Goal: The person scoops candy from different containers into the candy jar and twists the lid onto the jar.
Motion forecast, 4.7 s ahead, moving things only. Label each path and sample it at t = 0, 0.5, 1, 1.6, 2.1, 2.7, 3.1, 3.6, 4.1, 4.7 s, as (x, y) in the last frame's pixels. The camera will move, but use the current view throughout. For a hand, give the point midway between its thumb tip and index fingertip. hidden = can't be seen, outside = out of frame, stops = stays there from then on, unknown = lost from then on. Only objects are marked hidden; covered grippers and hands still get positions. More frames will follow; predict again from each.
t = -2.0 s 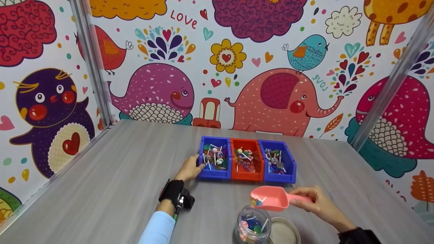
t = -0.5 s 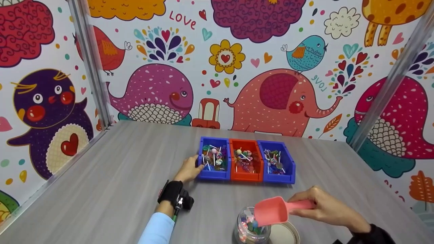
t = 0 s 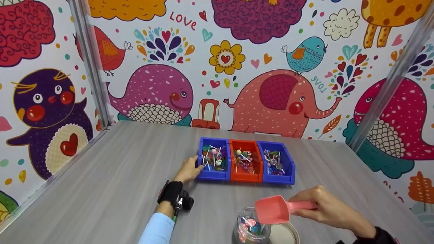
pink plastic scoop: (279, 209) (279, 200) (286, 167) (283, 166) stops
right hand: (288, 212) (292, 204) (297, 174) (291, 168) (289, 168) (288, 162) (289, 162) (286, 164) (287, 170) (287, 175)

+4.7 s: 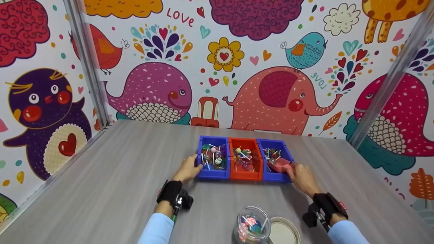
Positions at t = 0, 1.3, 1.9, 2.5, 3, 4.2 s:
right hand: (287, 173) (285, 172) (284, 171) (283, 170) (286, 168) (295, 175)

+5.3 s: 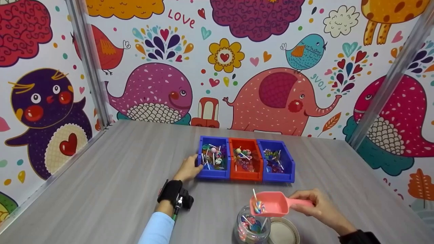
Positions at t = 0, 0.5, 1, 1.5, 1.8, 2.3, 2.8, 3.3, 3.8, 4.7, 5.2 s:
pink plastic scoop: (277, 204) (276, 212) (275, 212) (277, 209) (278, 208) (283, 180) (291, 160) (282, 166) (281, 167) stops
rainbow swirl lollipop: (259, 207) (258, 218) (255, 222) (249, 219) stops
left hand: (202, 165) (202, 165) (202, 164) (201, 165) (202, 165) (202, 165) (202, 165) (202, 165) (202, 165) (199, 165) (214, 171)
right hand: (288, 205) (286, 212) (286, 212) (289, 211) (289, 210) (296, 185) (298, 169) (286, 175) (285, 179) (299, 181) (283, 218)

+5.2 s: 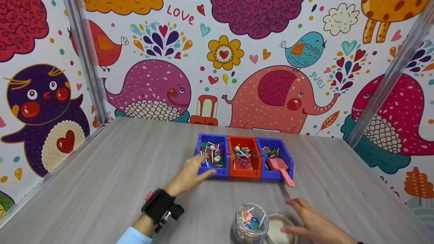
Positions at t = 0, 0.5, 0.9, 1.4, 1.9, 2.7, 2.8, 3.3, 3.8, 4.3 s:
white round jar lid: (280, 230) (280, 230) (279, 228) (284, 217) (265, 217) (252, 216) stops
left hand: (212, 168) (240, 216) (247, 226) stops
right hand: (281, 216) (275, 232) (272, 233) (277, 216) (257, 217) (243, 222) (242, 221) (241, 217) (249, 219) (249, 221)

